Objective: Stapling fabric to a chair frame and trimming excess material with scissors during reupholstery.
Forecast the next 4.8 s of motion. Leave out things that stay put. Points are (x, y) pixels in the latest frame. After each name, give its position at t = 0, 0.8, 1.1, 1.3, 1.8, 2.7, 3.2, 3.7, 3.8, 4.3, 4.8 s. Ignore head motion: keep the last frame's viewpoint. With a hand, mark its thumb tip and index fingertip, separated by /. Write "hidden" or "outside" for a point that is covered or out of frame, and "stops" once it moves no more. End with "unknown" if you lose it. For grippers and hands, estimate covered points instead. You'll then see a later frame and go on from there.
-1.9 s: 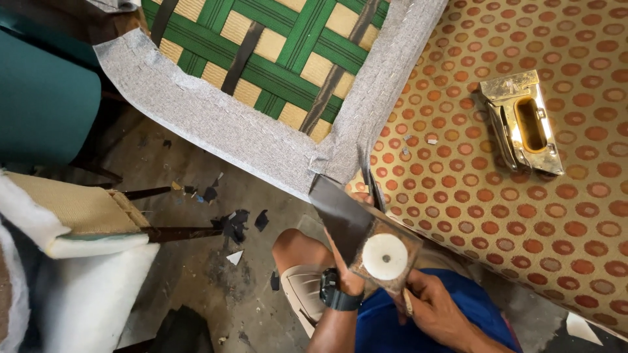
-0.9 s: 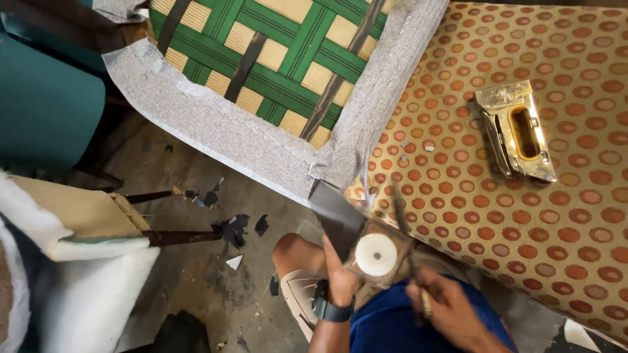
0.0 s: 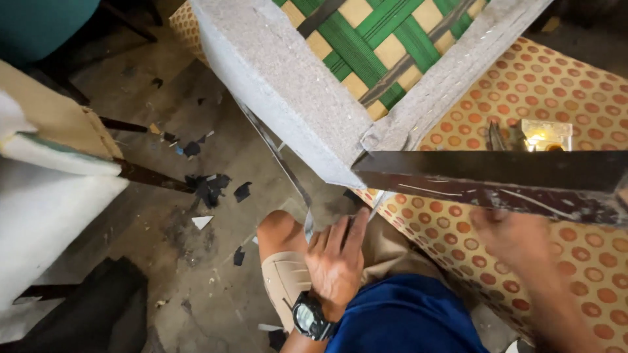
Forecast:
dark metal scissors: (496, 142) (505, 173) stops
narrow grey fabric strip: (308, 218) (346, 252) (294, 182) (272, 179) (287, 148) hidden hidden hidden hidden hidden hidden
left hand: (341, 234)/(366, 209) (357, 225)/(362, 227) (336, 196)/(334, 196) (339, 181)/(333, 179) (340, 173)/(338, 170) (414, 121)/(404, 120) (408, 144)/(395, 124) (398, 149)/(393, 127) stops
right hand: (470, 219)/(472, 199) (399, 174)/(397, 193) (406, 167)/(399, 183) (401, 173)/(397, 188) (399, 195)/(389, 201) (382, 183)/(381, 188) (382, 181)/(377, 182) (378, 179)/(379, 190) (379, 180)/(380, 188) (385, 174)/(384, 184) (384, 176)/(382, 184)

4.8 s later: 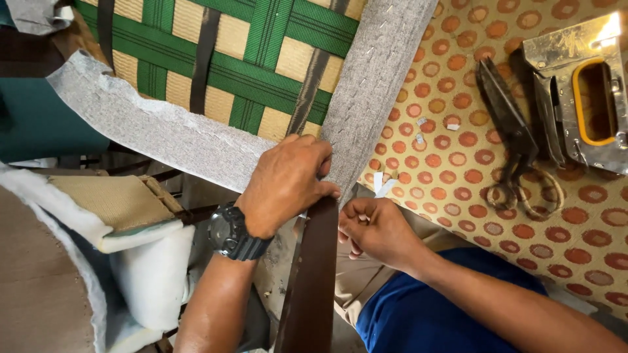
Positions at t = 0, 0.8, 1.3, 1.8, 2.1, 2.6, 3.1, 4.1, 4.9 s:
chrome staple gun: (581, 98) (581, 98) (581, 74) outside outside (399, 216) (385, 222) (359, 213) (434, 211)
narrow grey fabric strip: hidden (353, 201) (359, 206) (331, 219) hidden hidden hidden hidden hidden
left hand: (334, 192)/(321, 176) (337, 195)/(310, 173) (337, 195)/(311, 171) (328, 169)/(324, 165) (318, 172)/(322, 183) (329, 180)/(328, 171) (330, 179)/(328, 169) (326, 173)/(327, 170) (322, 180)/(325, 169)
right hand: (338, 222)/(338, 232) (536, 169)/(542, 157) (544, 122)/(589, 116) unknown

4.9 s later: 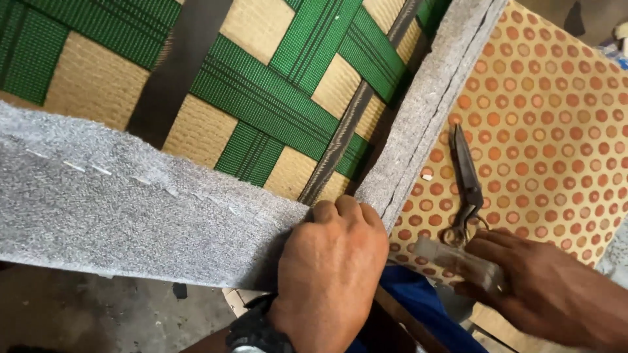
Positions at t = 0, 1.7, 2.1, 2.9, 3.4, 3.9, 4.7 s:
chrome staple gun: (463, 265) hidden (601, 299) stops
narrow grey fabric strip: hidden (227, 272) (279, 337) (231, 311) (207, 306) (216, 306) (197, 289)
left hand: (350, 239)/(352, 224) (360, 278)/(332, 256) (343, 337)/(340, 321) (319, 340)/(312, 334) (316, 340)/(305, 332) (320, 299)/(313, 297) (315, 254)/(324, 282)

